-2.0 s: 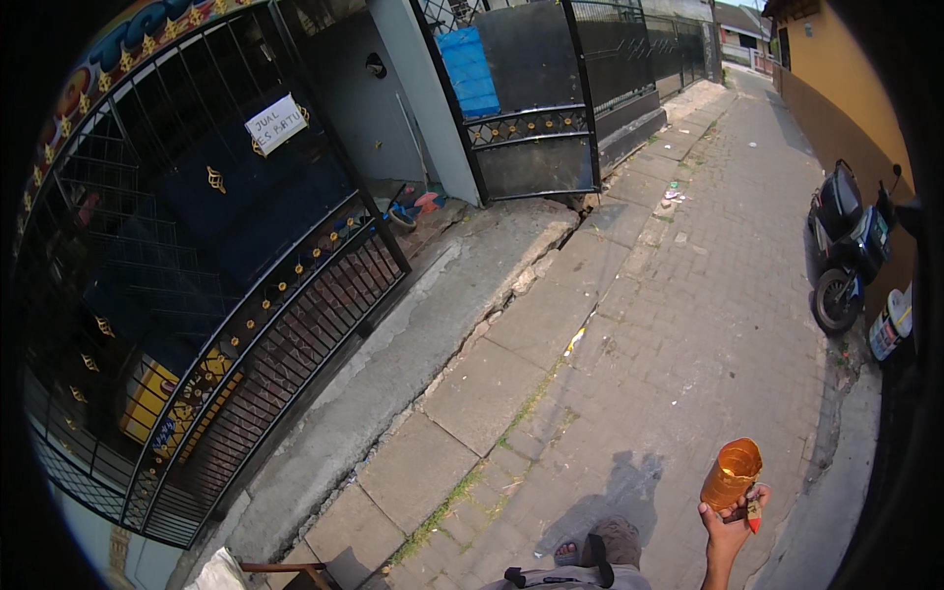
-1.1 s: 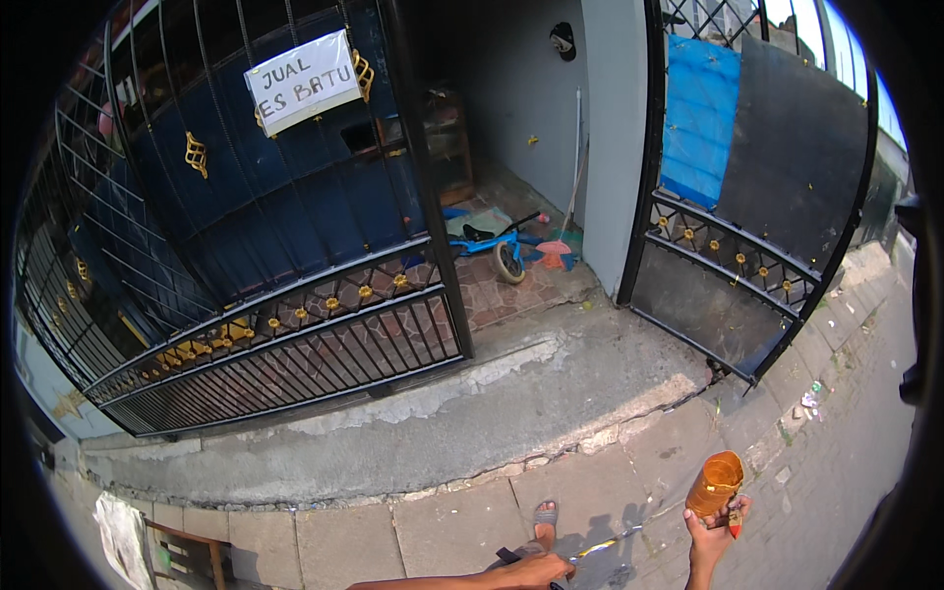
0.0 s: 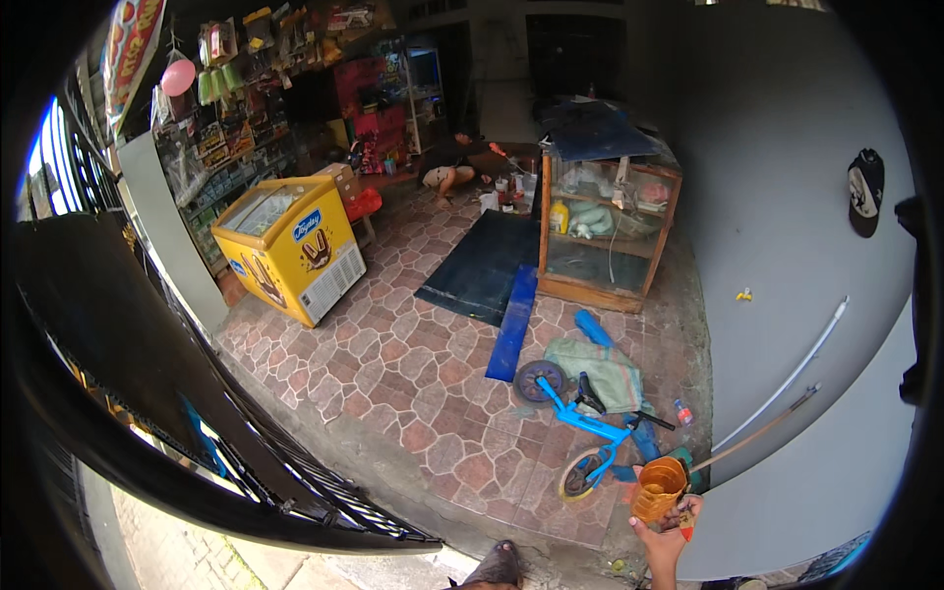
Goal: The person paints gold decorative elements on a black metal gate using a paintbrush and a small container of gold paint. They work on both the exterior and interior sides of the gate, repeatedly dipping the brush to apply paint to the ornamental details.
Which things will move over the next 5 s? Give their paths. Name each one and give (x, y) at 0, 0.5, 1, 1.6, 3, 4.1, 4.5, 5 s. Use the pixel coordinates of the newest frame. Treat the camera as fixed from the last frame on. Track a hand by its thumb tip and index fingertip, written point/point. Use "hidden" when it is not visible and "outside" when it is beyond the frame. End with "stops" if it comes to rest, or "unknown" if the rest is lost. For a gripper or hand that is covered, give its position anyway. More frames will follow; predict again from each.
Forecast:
small cup of gold paint: (658, 490) (622, 290) (554, 218) (388, 180) (249, 230) (254, 228) (255, 274) (315, 398)
paintbrush with red-tipped handle: (686, 521) (659, 308) (588, 224) (409, 176) (262, 215) (264, 213) (256, 260) (300, 393)
left hand: outside (423, 169)/(580, 147) (421, 83)/(500, 48) (368, 270)/(370, 284) (377, 281)/(382, 292) (361, 281)/(360, 292) (369, 286)/(373, 300) (362, 391)/(361, 394)
right hand: (630, 527)/(658, 503) (603, 321)/(620, 303) (541, 241)/(557, 224) (384, 197)/(401, 178) (267, 232)/(253, 223) (272, 227)/(258, 222) (274, 271)/(256, 264) (335, 393)/(317, 407)

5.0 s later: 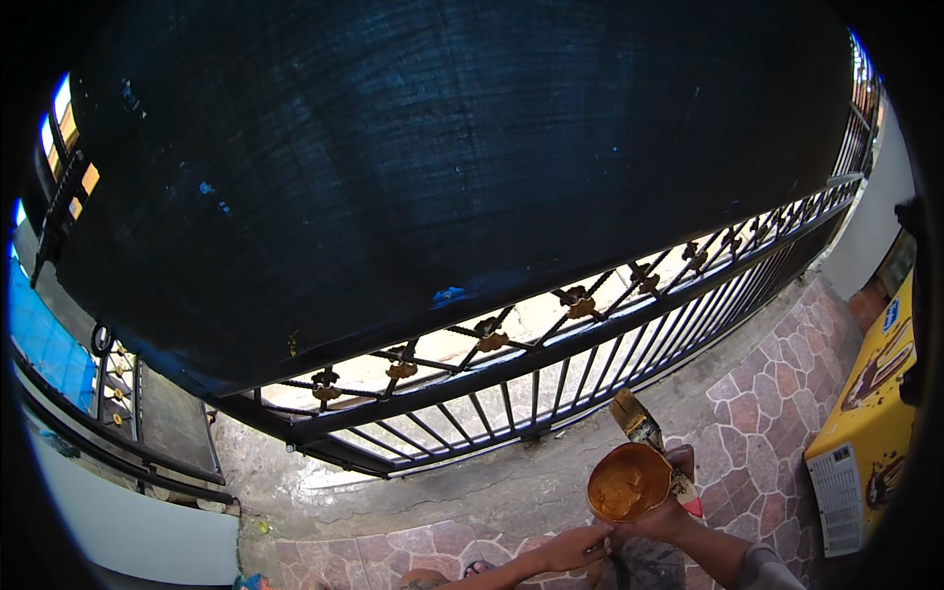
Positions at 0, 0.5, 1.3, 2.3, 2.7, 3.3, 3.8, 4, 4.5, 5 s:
small cup of gold paint: (628, 484) (632, 464) (528, 455) (455, 510) (463, 502) (481, 506) (485, 500) (493, 489) (514, 478) (512, 472)
paintbrush with red-tipped handle: (659, 450) (660, 468) (559, 436) (484, 484) (493, 483) (510, 481) (522, 480) (529, 472) (547, 461) (544, 459)
left hand: (612, 559)/(616, 551) (620, 509)/(634, 492) (477, 547)/(509, 537) (522, 542)/(538, 522) (564, 541)/(572, 523) (552, 535)/(556, 515) (522, 570)/(529, 550) outside/(502, 579) (492, 506)/(483, 480) (519, 503)/(498, 460)
right hand: (604, 535)/(612, 476) (598, 509)/(631, 457) (535, 501)/(537, 449) (488, 532)/(474, 494) (501, 531)/(485, 493) (513, 528)/(499, 491) (521, 530)/(508, 489) (523, 521)/(517, 480) (527, 506)/(536, 464) (521, 501)/(534, 461)

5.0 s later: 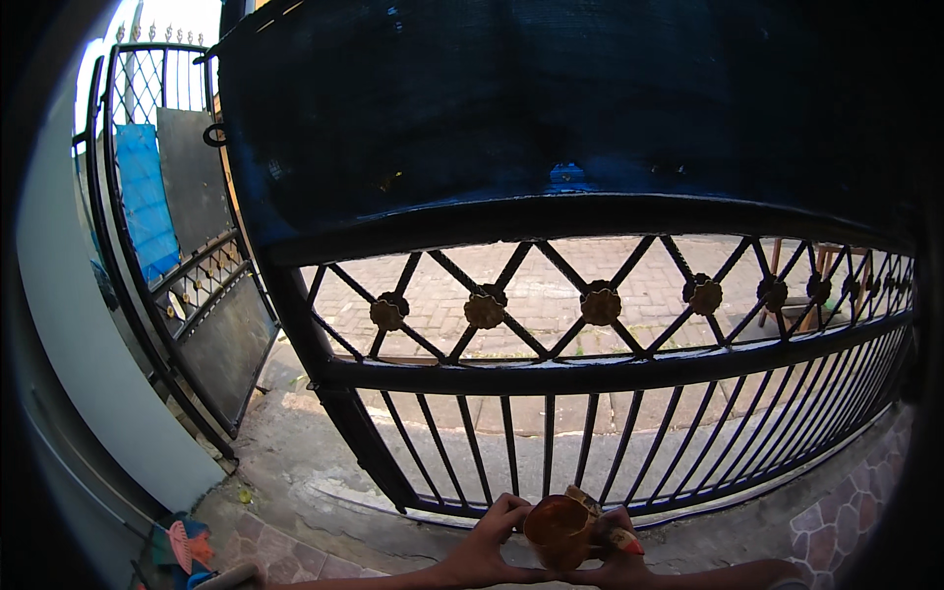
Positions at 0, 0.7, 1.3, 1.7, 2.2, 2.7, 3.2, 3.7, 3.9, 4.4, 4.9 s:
small cup of gold paint: (559, 531) (502, 511) (517, 518) (564, 576) (569, 582) (571, 576) (567, 577) (576, 567) stops
paintbrush with red-tipped handle: (608, 527) (614, 512) (678, 506) (673, 512) (624, 554) (598, 567) (595, 569) (598, 556) (592, 554) stops
left hand: (551, 573)/(549, 509) (526, 540)/(506, 487) (535, 552)/(518, 501) outside/(571, 549) outside/(579, 561) outside/(587, 555) outside/(585, 555) outside/(582, 541) stops
right hand: (552, 575)/(592, 527) (580, 545)/(609, 514) (679, 518)/(666, 489) (659, 516)/(678, 503) (604, 571)/(611, 552) (594, 581)/(597, 562) (585, 579)/(594, 567) (581, 573)/(592, 565) (576, 571)/(588, 565) stops

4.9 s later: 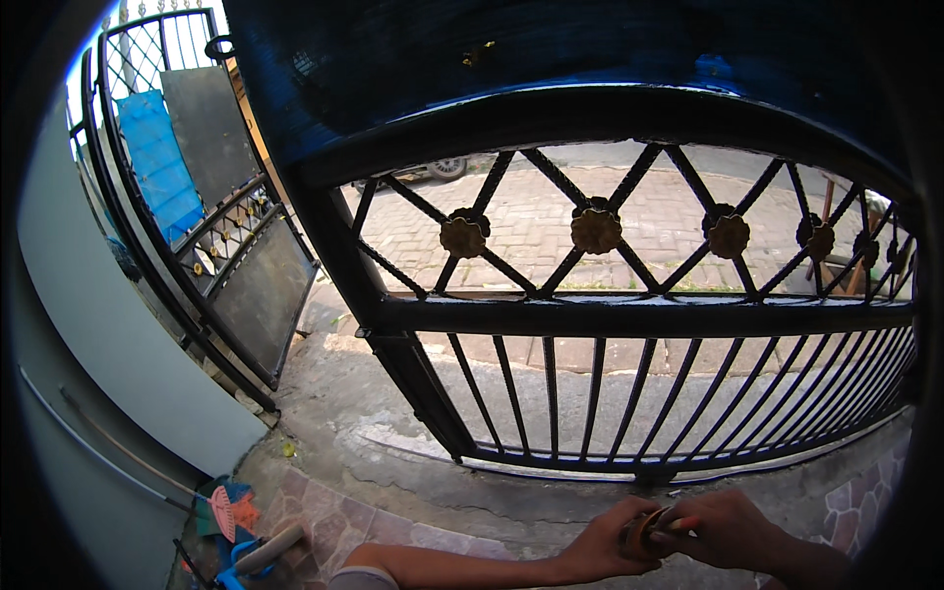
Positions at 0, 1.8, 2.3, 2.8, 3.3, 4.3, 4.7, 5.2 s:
small cup of gold paint: (647, 534) (616, 524) (613, 518) (627, 515) (629, 510) (625, 504) (621, 505) (631, 498)
paintbrush with red-tipped handle: (673, 524) (719, 486) (725, 468) (742, 457) (745, 456) (750, 447) stops
left hand: (655, 561)/(658, 506) (630, 554)/(622, 496) (631, 548)/(619, 492) (635, 544)/(628, 489) (643, 539)/(630, 486) (644, 532)/(633, 479) (646, 529)/(628, 483) (652, 527)/(637, 479)
right hand: (656, 544)/(669, 531) (709, 483)/(713, 467) (715, 478)/(725, 461) (733, 463)/(746, 447) (736, 462)/(750, 443) (742, 456)/(741, 441) (738, 459)/(744, 438) (740, 451)/(751, 431)

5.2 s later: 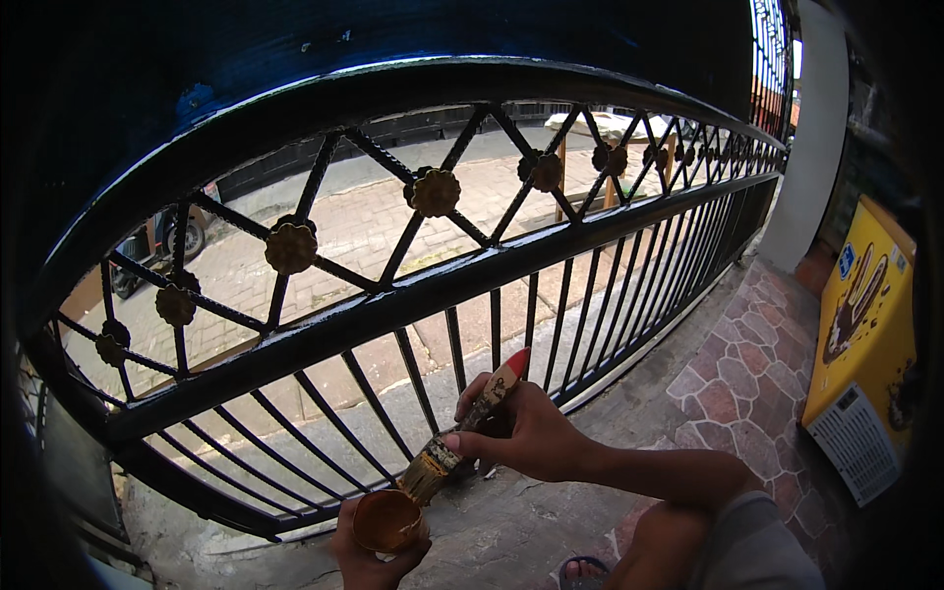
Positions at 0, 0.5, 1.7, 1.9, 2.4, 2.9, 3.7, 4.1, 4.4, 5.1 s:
small cup of gold paint: (386, 522) (397, 485) outside (254, 553) (233, 484) (185, 524) (219, 501) (212, 502) stops
paintbrush with red-tipped handle: (466, 428) (487, 397) (394, 420) (401, 423) (383, 360) (151, 378) (135, 376) (113, 393) (104, 407) (118, 422)
left hand: (430, 540)/(384, 501) (441, 512)/(392, 465) outside/(242, 558) (311, 578)/(243, 516) (276, 527)/(225, 455) (206, 547)/(172, 497) (236, 529)/(213, 479) (228, 530)/(206, 480) stops
right hand: (449, 444)/(466, 414) (482, 398)/(492, 381) (389, 420)/(403, 398) (396, 410)/(412, 393) (382, 344)/(417, 333) (146, 390)/(152, 338) (145, 397)/(127, 356) (131, 408)/(100, 379) (125, 424)/(92, 402) (135, 431)/(103, 408)

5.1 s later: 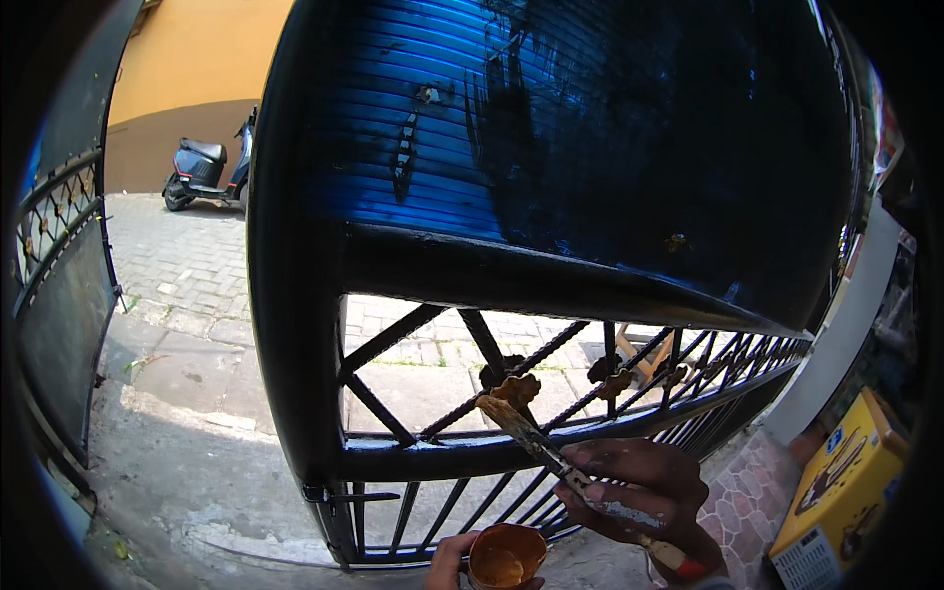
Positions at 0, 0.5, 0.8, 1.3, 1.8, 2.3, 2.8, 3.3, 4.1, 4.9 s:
paintbrush with red-tipped handle: (587, 484) (592, 460) (618, 437) (545, 493) (567, 481) (611, 473) (617, 438) (585, 465) (570, 486) (612, 430)
right hand: (548, 490)/(569, 470) (567, 466)/(582, 451) (586, 443)/(611, 427) (542, 505)/(533, 495) (553, 490)/(551, 487) (574, 463)/(606, 448) (578, 450)/(607, 434) (559, 470)/(577, 452) (557, 494)/(567, 491) (574, 449)/(601, 432)

